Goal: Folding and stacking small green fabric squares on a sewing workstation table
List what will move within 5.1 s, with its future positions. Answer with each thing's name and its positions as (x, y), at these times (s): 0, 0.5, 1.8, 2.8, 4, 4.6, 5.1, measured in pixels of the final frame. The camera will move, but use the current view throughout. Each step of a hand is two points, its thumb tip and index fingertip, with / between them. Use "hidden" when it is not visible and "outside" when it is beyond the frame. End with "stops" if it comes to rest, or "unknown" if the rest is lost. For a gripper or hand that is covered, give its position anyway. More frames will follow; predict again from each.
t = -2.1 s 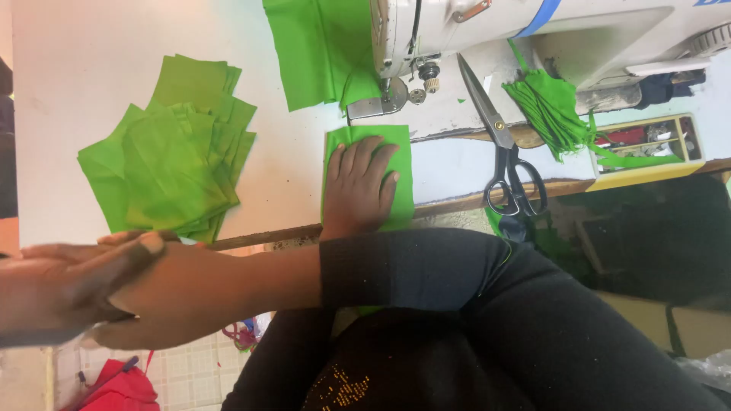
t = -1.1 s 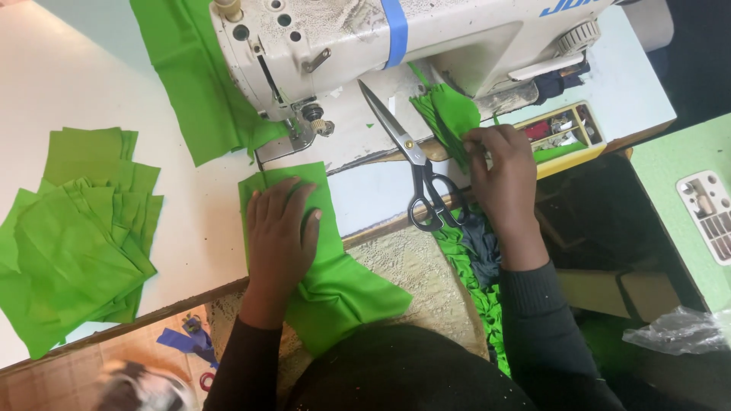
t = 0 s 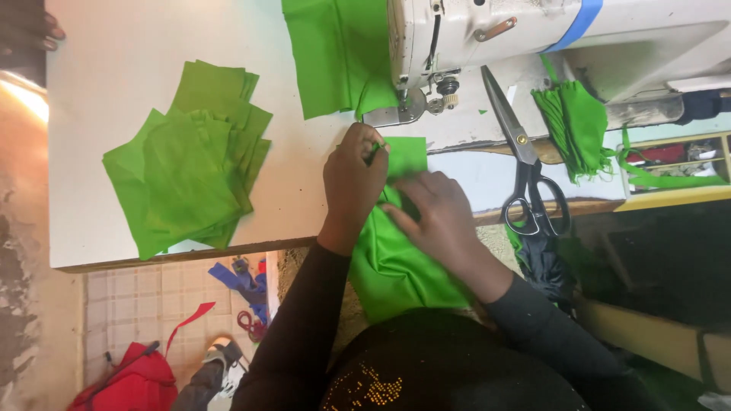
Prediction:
green fabric panel: (394, 228) (393, 223) (385, 196) (361, 176) (355, 172) stops
small green fabric piece: (375, 154) (383, 145) (390, 110) hidden hidden hidden hidden
small white label: hidden hidden hidden hidden (418, 180) (407, 176) (403, 172)
left hand: (383, 149)/(379, 143) (389, 140)/(386, 132) (407, 116)/(392, 86) (403, 199)/(401, 159) (398, 187)/(403, 176) (399, 174)/(389, 169) (400, 169)/(383, 149)
right hand: (386, 206)/(393, 188) (419, 175)/(420, 172) (645, 122)/(647, 103) (527, 86)/(531, 92) (426, 180)/(431, 180) (415, 215)/(416, 211) (404, 201)/(410, 176)

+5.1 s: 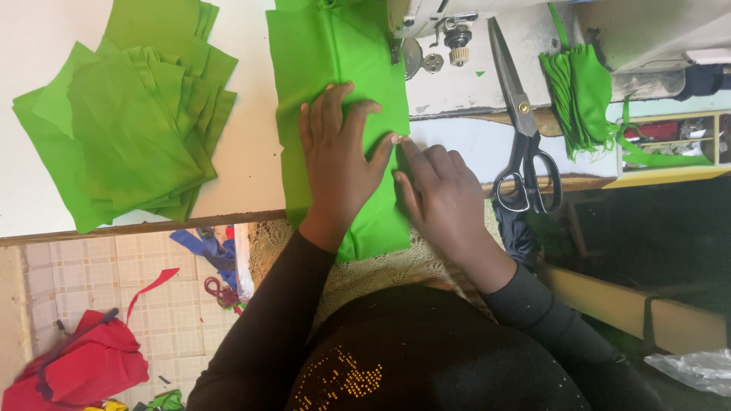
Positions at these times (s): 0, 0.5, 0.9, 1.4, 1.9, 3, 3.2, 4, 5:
green fabric panel: (343, 131) (350, 87) (347, 68) (343, 64) (343, 64) (343, 64) (343, 64) (346, 61) (332, 26)
small green fabric piece: hidden hidden hidden (606, 122) (460, 185) (419, 174) (411, 149) (419, 143) (394, 114)
small white label: (399, 139) (400, 59) (398, 22) hidden hidden (385, 37) stops
left hand: (393, 135)/(375, 111) (387, 57)/(368, 25) (379, 37)/(369, 4) (434, 158)/(445, 154) (451, 193)/(463, 168) (399, 183)/(399, 176) (392, 173)/(388, 158) (417, 151)/(419, 138) (394, 127)/(397, 110)
right hand: (397, 174)/(405, 145) (407, 104)/(404, 69) (596, 117)/(604, 93) (610, 141)/(613, 133) (467, 206)/(463, 199) (437, 154)/(433, 148) (420, 123)/(416, 114) (418, 116)/(414, 106) (422, 108)/(405, 89)

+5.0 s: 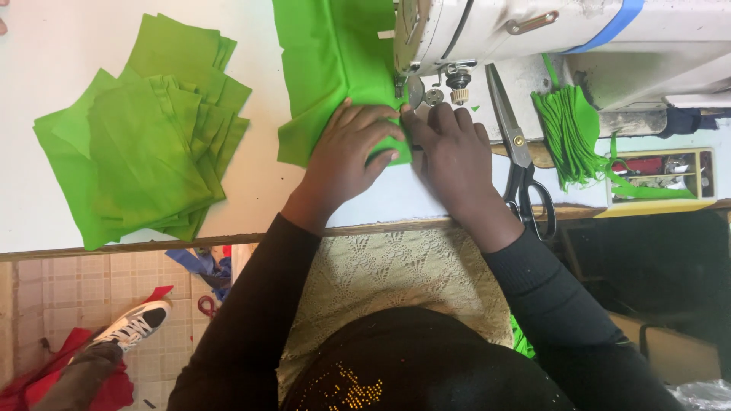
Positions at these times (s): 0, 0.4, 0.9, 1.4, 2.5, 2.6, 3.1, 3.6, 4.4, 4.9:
green fabric panel: (340, 59) (340, 43) (340, 32) (339, 29) (334, 40) stops
green fabric panel: hidden hidden hidden (155, 144) (152, 137) (154, 142) (420, 191) (452, 210) (498, 223) (491, 235)
small green fabric piece: (396, 142) (394, 122) (388, 102) (392, 102) (374, 87) stops
left hand: (396, 153)/(399, 138) (398, 134)/(398, 115) (397, 109)/(396, 101) (397, 106)/(392, 108) (115, 143)/(109, 125) (113, 142)/(114, 122) (413, 203)/(422, 208) (450, 224)/(443, 243) (495, 226)/(497, 155) (492, 240)/(492, 216)
right hand: (423, 137)/(407, 119) (429, 127)/(409, 101) (661, 113)/(671, 85) (651, 128)/(663, 103) (535, 162)/(526, 139) (539, 164)/(529, 143) (486, 199)/(469, 176) (470, 245)/(473, 222) (499, 244)/(536, 158) (535, 236)/(569, 171)

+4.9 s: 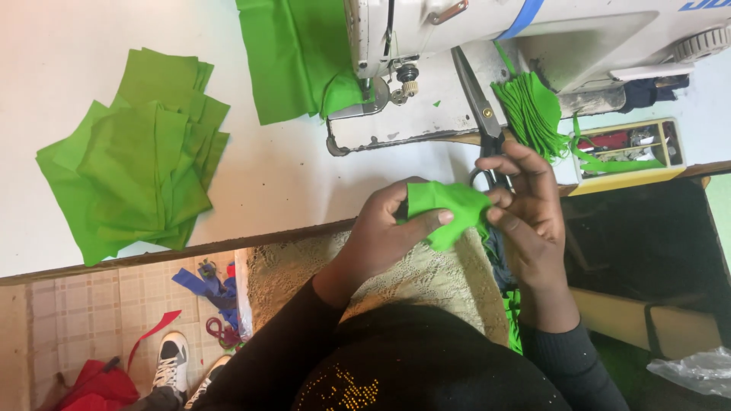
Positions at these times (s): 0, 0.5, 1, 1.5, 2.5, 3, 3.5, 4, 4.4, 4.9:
green fabric panel: (448, 211) (461, 207) (459, 197) (362, 186) (366, 192) (367, 192) (350, 198) (350, 198) (357, 203) (359, 202)
small green fabric piece: hidden hidden hidden hidden hidden (540, 127) (445, 191) (402, 174) (374, 142) (370, 127)
small green fabric piece: hidden hidden hidden hidden hidden hidden (455, 183) (415, 181) (496, 97) (498, 85)
left hand: (448, 215)/(450, 195) (447, 209)/(463, 174) (379, 188)/(378, 208) (323, 143)/(329, 122) (391, 175)/(393, 139) (390, 172)/(394, 137) (440, 195)/(443, 186) (420, 180)/(409, 185) (368, 131)/(360, 126) (364, 123)/(350, 127)
right hand: (491, 210)/(515, 146) (459, 199)/(482, 186) (546, 181)/(538, 165) (409, 184)/(405, 183) (559, 148)/(553, 138) (534, 141)/(534, 134) (452, 181)/(451, 164) (418, 192)/(423, 171) (521, 119)/(524, 92) (384, 146)/(384, 142)

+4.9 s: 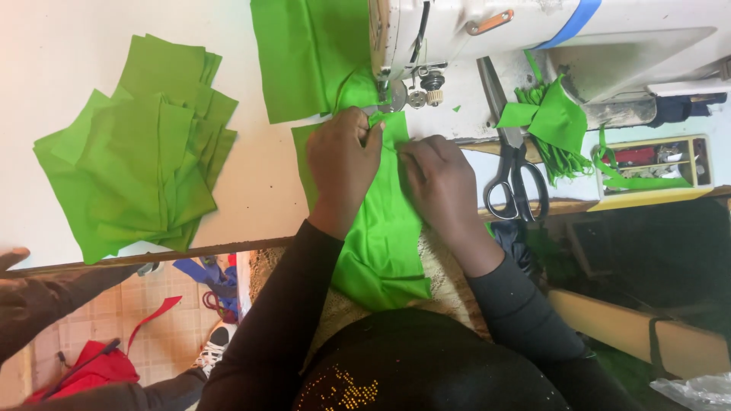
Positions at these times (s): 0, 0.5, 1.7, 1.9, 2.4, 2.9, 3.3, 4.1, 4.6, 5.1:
green fabric panel: (371, 211) (368, 209) (365, 197) (359, 183) (348, 176) (341, 162) stops
small green fabric piece: (386, 132) (392, 129) (380, 116) (371, 100) (367, 98) hidden hidden hidden hidden hidden
left hand: (380, 128)/(365, 132) (390, 132)/(395, 121) (390, 128)/(376, 96) (388, 107)/(372, 73) (386, 113)/(371, 71) (396, 169)/(388, 129) (397, 173)/(387, 131) (397, 171)/(388, 131) (396, 170)/(387, 132) (385, 168)/(388, 144)
right hand: (401, 155)/(401, 150) (408, 150)/(407, 146) (623, 115)/(651, 80) (625, 117)/(647, 84) (573, 121)/(582, 96) (479, 109)/(480, 78) (433, 103)/(429, 76) (461, 106)/(455, 98) (440, 120)/(440, 113) (414, 150)/(413, 149)

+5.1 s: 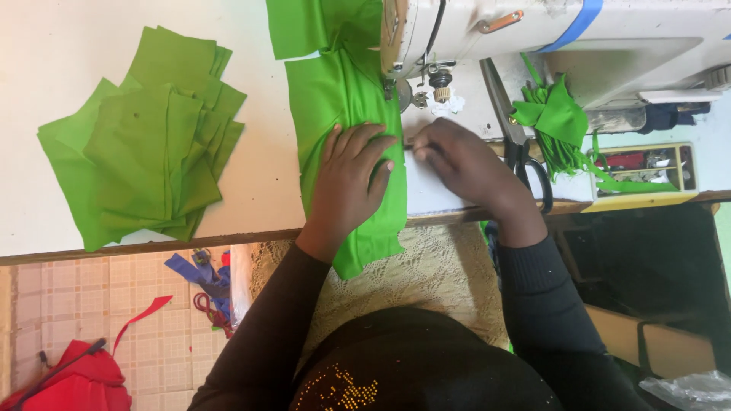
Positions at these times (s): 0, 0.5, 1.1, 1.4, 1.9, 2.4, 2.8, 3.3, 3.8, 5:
green fabric panel: (348, 160) (349, 159) (347, 159) (349, 160) (347, 159) (351, 158) (352, 158) (354, 156) (352, 155) (353, 91)
left hand: (390, 163)/(394, 139) (388, 163)/(392, 146) (389, 164)/(392, 146) (387, 161)/(392, 143) (400, 168)/(398, 152) (401, 163)/(395, 158) (395, 157)/(391, 152) (394, 162)/(390, 156) (392, 155)/(381, 137) (387, 196)/(396, 148)
right hand: (419, 146)/(418, 146) (460, 126)/(454, 116) (442, 110)/(449, 111) (406, 159)/(404, 155) (421, 208)/(418, 196) (414, 226)/(411, 202) (406, 235)/(399, 207) (406, 238)/(396, 212) (396, 250)/(388, 225) (579, 130)/(593, 131)

